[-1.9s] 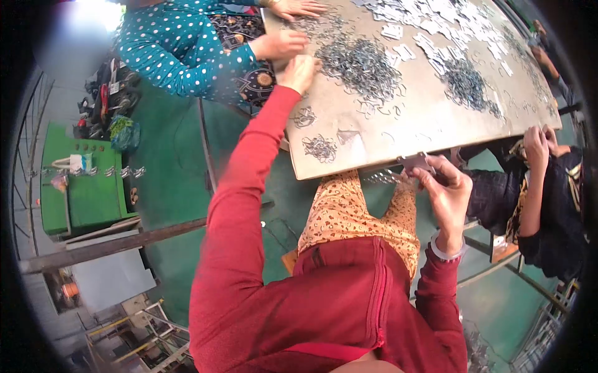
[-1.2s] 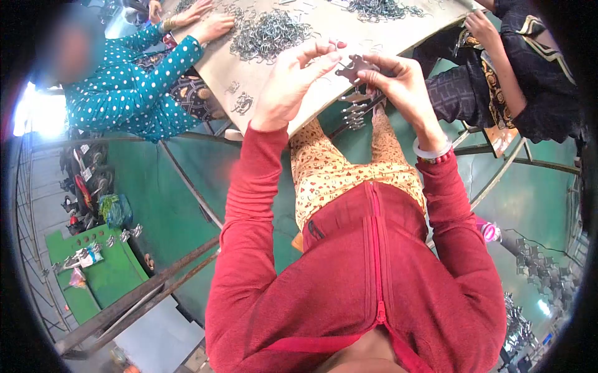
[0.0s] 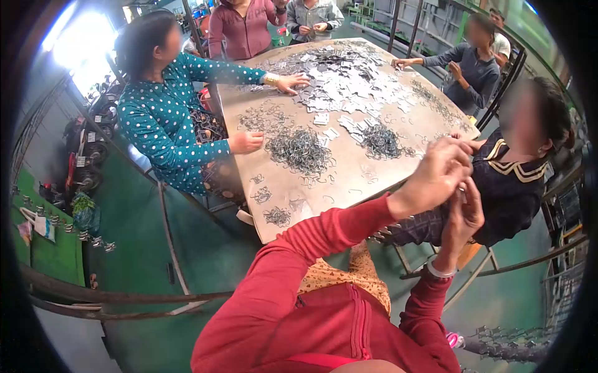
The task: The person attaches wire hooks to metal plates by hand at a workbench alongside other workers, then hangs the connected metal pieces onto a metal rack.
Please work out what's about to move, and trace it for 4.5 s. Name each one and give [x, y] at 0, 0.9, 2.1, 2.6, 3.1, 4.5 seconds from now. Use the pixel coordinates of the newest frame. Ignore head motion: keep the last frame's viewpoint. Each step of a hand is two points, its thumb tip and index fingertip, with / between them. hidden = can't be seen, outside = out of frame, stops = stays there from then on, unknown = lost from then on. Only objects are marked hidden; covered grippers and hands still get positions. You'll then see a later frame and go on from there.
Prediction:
left hand: [466, 172]/[464, 168] [363, 209]/[367, 207] [380, 219]/[385, 217] [357, 269]/[360, 261] [264, 162]/[264, 158] [291, 141]/[293, 141]

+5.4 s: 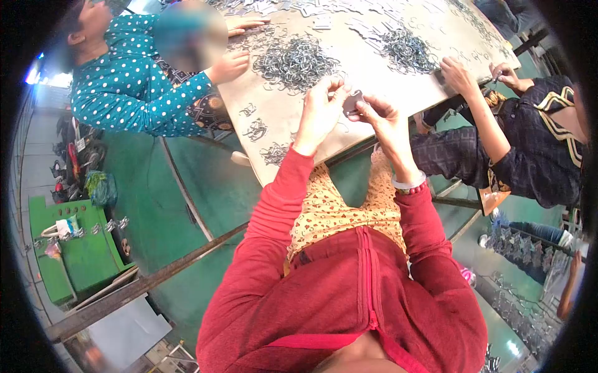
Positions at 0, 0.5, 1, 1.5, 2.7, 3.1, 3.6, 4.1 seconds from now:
metal plate with wire hook: [353, 105] [332, 100] [334, 114] [352, 133] [367, 155] [385, 180] [383, 192] [384, 189]
notched metal plate: hidden hidden [320, 46] [343, 65] [380, 139] [396, 159] [390, 169] [392, 165]
left hand: [349, 88]/[349, 88] [323, 100]/[325, 95] [325, 118]/[325, 116] [338, 126]/[338, 123] [282, 89]/[281, 87] [302, 97]/[302, 92] [315, 95]/[314, 94] [384, 147]/[388, 146]
right hand: [360, 104]/[356, 98] [369, 76]/[361, 68] [337, 55]/[315, 44] [354, 63]/[352, 65] [394, 144]/[398, 134] [410, 166]/[412, 158] [405, 177]/[406, 167] [405, 173]/[407, 164]

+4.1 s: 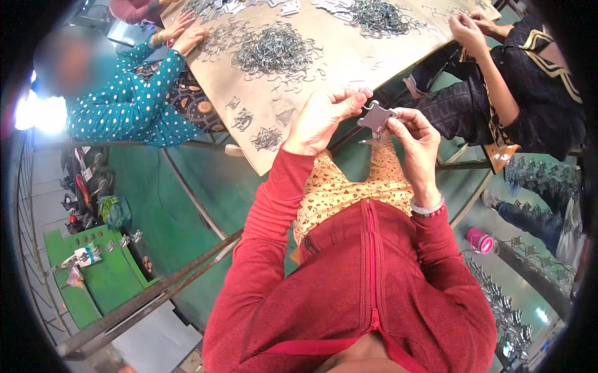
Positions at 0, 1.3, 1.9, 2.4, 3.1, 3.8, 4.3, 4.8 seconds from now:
notched metal plate: hidden [313, 18] [352, 56] [366, 88] [359, 110] [370, 121] [371, 126] [370, 120]
left hand: [360, 98]/[366, 98] [351, 117]/[343, 112] [351, 134]/[344, 130] [359, 115]/[358, 112] [264, 86]/[264, 83] [288, 75]/[287, 75] [276, 76]/[272, 73] [278, 73]/[273, 70]
right hand: [390, 122]/[391, 113] [316, 10]/[314, 13] [356, 54]/[351, 37] [369, 97]/[362, 66] [369, 109]/[368, 103] [380, 120]/[379, 114] [382, 124]/[382, 117] [380, 118]/[379, 113]

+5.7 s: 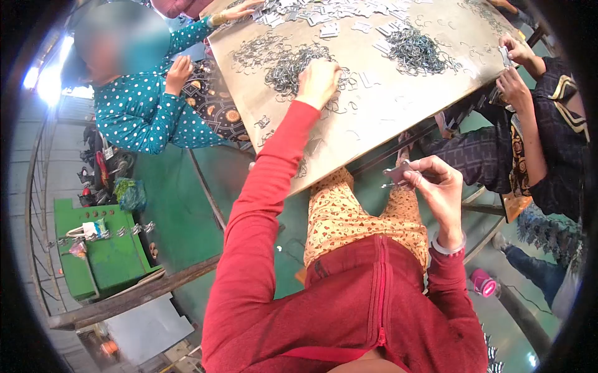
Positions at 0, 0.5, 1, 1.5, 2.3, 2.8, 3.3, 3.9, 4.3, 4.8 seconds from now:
notched metal plate: [399, 173] [400, 169] [401, 170] [404, 162] [401, 152] hidden hidden hidden hidden hidden
notched metal plate: [368, 79] [368, 79] [368, 79] [368, 79] [368, 79] [367, 68] [385, 108] [391, 123] [393, 148] [396, 150]
left hand: [341, 74]/[337, 71] [346, 82]/[346, 71] [350, 82]/[349, 78] [336, 73]/[336, 67] [401, 149]/[401, 149] [389, 163]/[389, 161] [379, 151]/[376, 149] [384, 158]/[383, 155] [331, 67]/[328, 68] [317, 55]/[311, 51]
right hand: [409, 173]/[409, 168] [410, 170]/[412, 165] [411, 171]/[414, 166] [416, 160]/[418, 159] [406, 162]/[408, 156] [363, 67]/[379, 55] [388, 117]/[386, 96] [400, 120]/[400, 106] [405, 141]/[405, 135] [407, 145]/[409, 143]

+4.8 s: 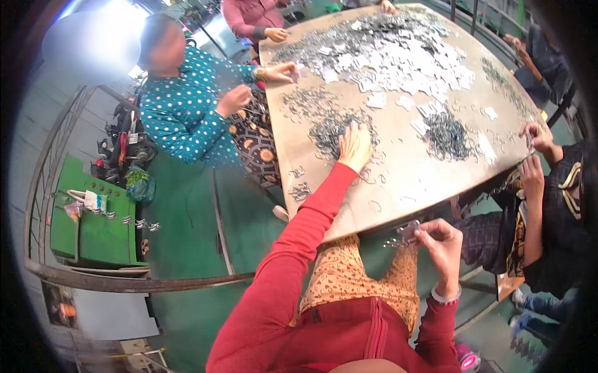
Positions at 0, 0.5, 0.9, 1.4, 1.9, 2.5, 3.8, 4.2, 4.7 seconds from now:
notched metal plate: [408, 232] [410, 244] [403, 244] hidden hidden hidden hidden hidden hidden
notched metal plate: [420, 126] [420, 126] [420, 126] [420, 126] [420, 126] [418, 119] [399, 210] [403, 207] [412, 209]
wire hook: hidden [399, 212] [407, 229] [409, 240] [405, 222] [410, 228] hidden hidden hidden
left hand: [366, 138]/[362, 133] [397, 216]/[399, 214] [409, 233]/[410, 231] [404, 242]/[402, 236] [403, 228]/[401, 218] [404, 237]/[403, 230] [388, 232]/[386, 218] [369, 141]/[367, 138] [356, 138]/[360, 135]
right hand: [418, 232]/[420, 230] [419, 244]/[420, 236] [413, 246]/[411, 240] [432, 171]/[433, 161] [443, 122]/[446, 113] [424, 116]/[424, 112] [411, 221]/[418, 208] [416, 217]/[422, 204] [424, 221]/[431, 209]

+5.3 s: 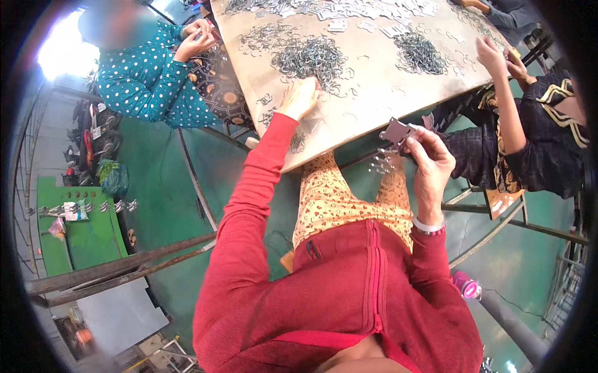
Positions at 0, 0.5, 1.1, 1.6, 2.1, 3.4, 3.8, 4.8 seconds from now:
notched metal plate: [396, 132] [403, 128] [406, 126] [407, 128] [399, 133] hidden hidden hidden
notched metal plate: [389, 31] [389, 31] [389, 31] [389, 31] hidden [380, 18] [388, 86] [399, 108]
left hand: [322, 92]/[316, 90] [345, 82]/[337, 79] [345, 60]/[343, 57] [332, 72]/[332, 68] [391, 116]/[394, 115] [386, 135]/[386, 126] [385, 123]/[385, 121] [345, 73]/[338, 71]
right hand: [410, 141]/[414, 129] [416, 139]/[421, 124] [418, 135]/[424, 121] [419, 136]/[423, 125] [412, 141]/[416, 131] [381, 26]/[382, 9] [391, 92]/[389, 73] [405, 115]/[407, 108]

